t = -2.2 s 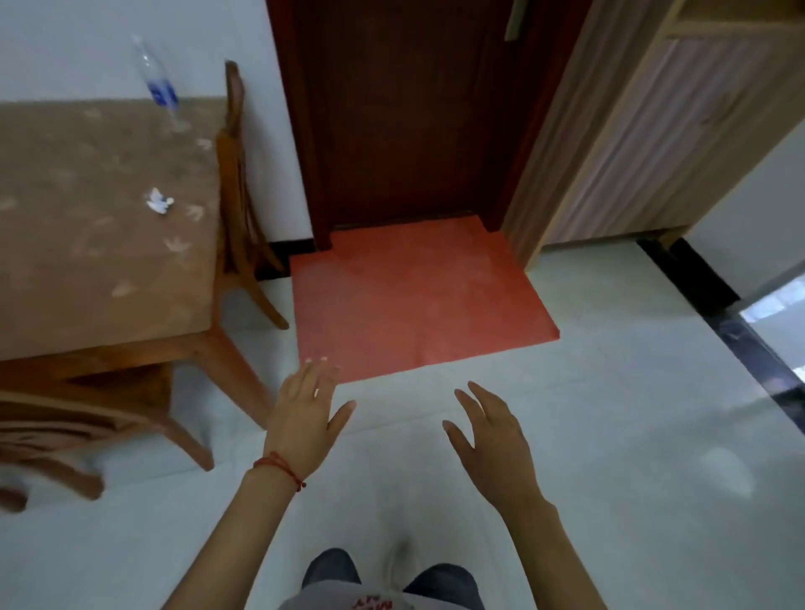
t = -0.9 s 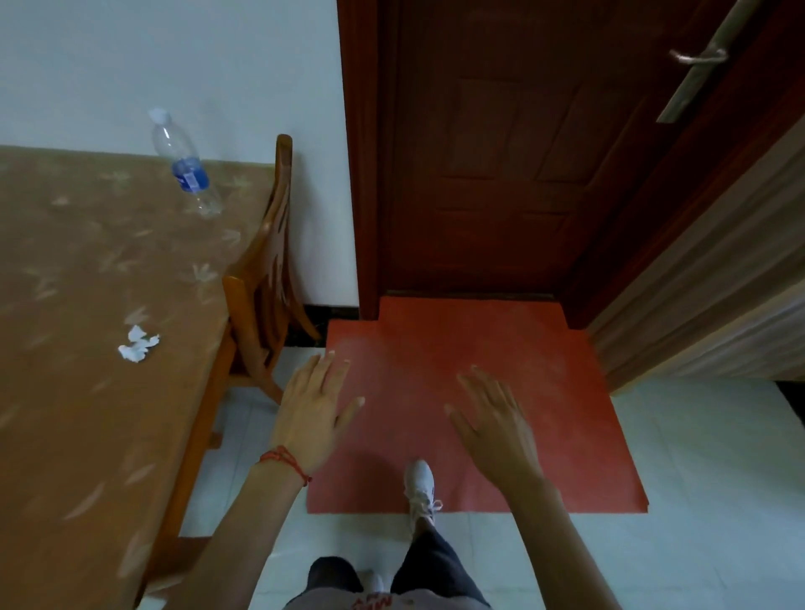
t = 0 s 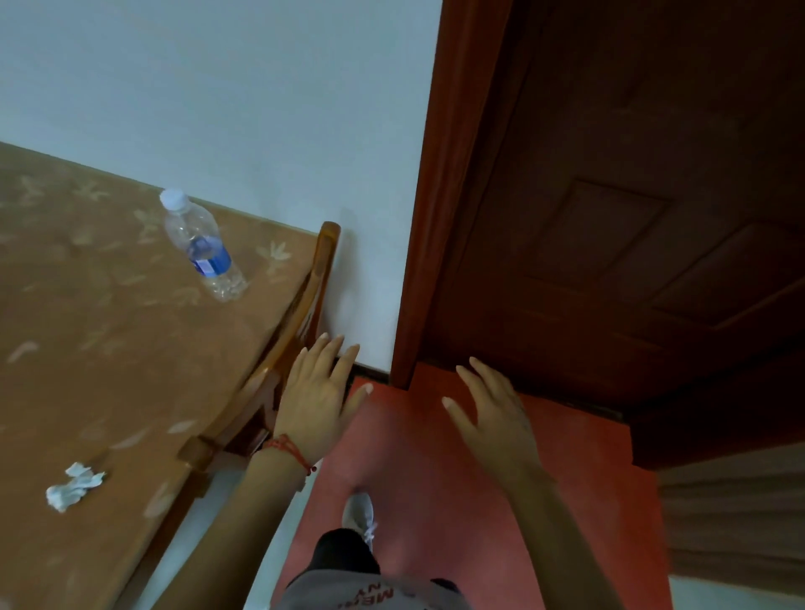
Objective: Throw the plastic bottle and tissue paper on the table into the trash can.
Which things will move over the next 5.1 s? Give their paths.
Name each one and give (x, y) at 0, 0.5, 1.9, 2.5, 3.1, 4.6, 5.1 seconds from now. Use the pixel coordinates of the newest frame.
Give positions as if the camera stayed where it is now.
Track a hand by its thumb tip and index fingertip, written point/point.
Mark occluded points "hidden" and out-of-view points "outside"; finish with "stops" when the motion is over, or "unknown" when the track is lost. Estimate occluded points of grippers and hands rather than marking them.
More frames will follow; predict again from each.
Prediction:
clear plastic bottle with blue label: (205, 249) (205, 249) (200, 252) (157, 341) (177, 338) hidden outside
crumpled white tissue: (73, 487) (73, 487) (73, 487) (71, 483) (80, 485) outside outside
left hand: (371, 371)/(348, 360) (275, 293)/(260, 296) (125, 334)/(117, 374) (80, 471)/(41, 494) (79, 471)/(62, 481) outside outside
right hand: (448, 397)/(457, 367) (343, 287)/(352, 267) (174, 247)/(172, 213) (119, 305)/(116, 299) (142, 307)/(140, 302) unknown

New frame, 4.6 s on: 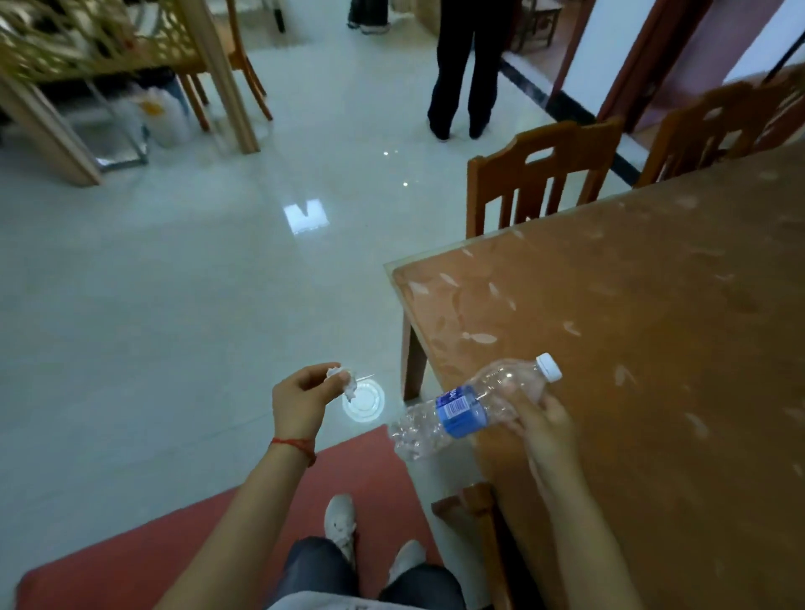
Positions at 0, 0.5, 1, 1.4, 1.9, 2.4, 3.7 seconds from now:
clear plastic bottle with blue label: hidden (311, 372) (273, 311) (265, 218) (263, 135) (273, 94) (408, 48)
crumpled white tissue: (343, 381) (180, 387) (142, 312) (163, 211) (185, 121) (208, 64) (389, 10)
left hand: (348, 376)/(342, 367) (194, 379)/(190, 375) (157, 311)/(156, 310) (172, 214)/(170, 215) (193, 128)/(191, 129) (216, 77)/(214, 73) (394, 25)/(396, 26)

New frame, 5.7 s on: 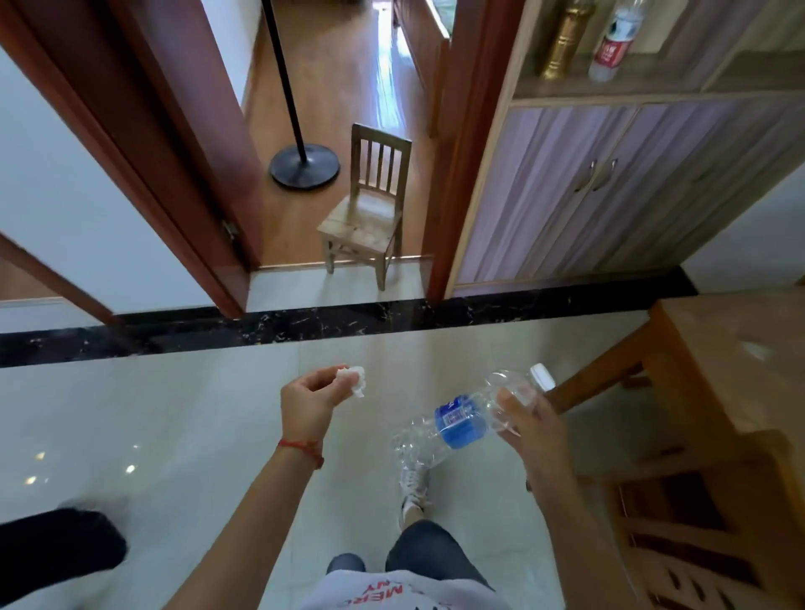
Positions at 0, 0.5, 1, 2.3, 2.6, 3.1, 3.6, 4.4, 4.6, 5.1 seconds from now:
clear plastic bottle with blue label: (470, 418) (488, 282) (501, 186) (740, 189) (784, 176) outside outside outside outside outside
crumpled white tissue: (353, 379) (413, 237) (454, 162) (704, 155) (762, 144) outside outside outside outside outside
left hand: (358, 372)/(352, 367) (419, 229)/(416, 222) (460, 154)/(459, 149) (713, 148)/(716, 146) (770, 139)/(778, 134) outside outside outside outside outside

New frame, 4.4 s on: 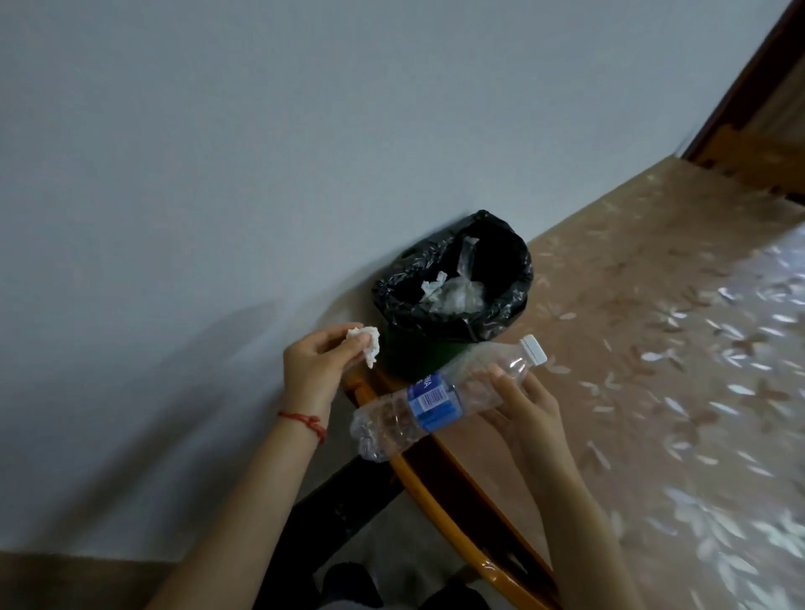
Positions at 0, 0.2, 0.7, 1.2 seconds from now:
clear plastic bottle with blue label: (445, 399) (468, 402) (483, 390) (493, 335)
crumpled white tissue: (366, 342) (404, 302) (431, 294) (431, 294)
left hand: (367, 336)/(366, 328) (405, 295)/(402, 286) (429, 266)/(420, 256) (380, 351)/(366, 335)
right hand: (492, 374)/(482, 355) (519, 383)/(510, 364) (534, 372)/(524, 354) (554, 314)/(532, 304)

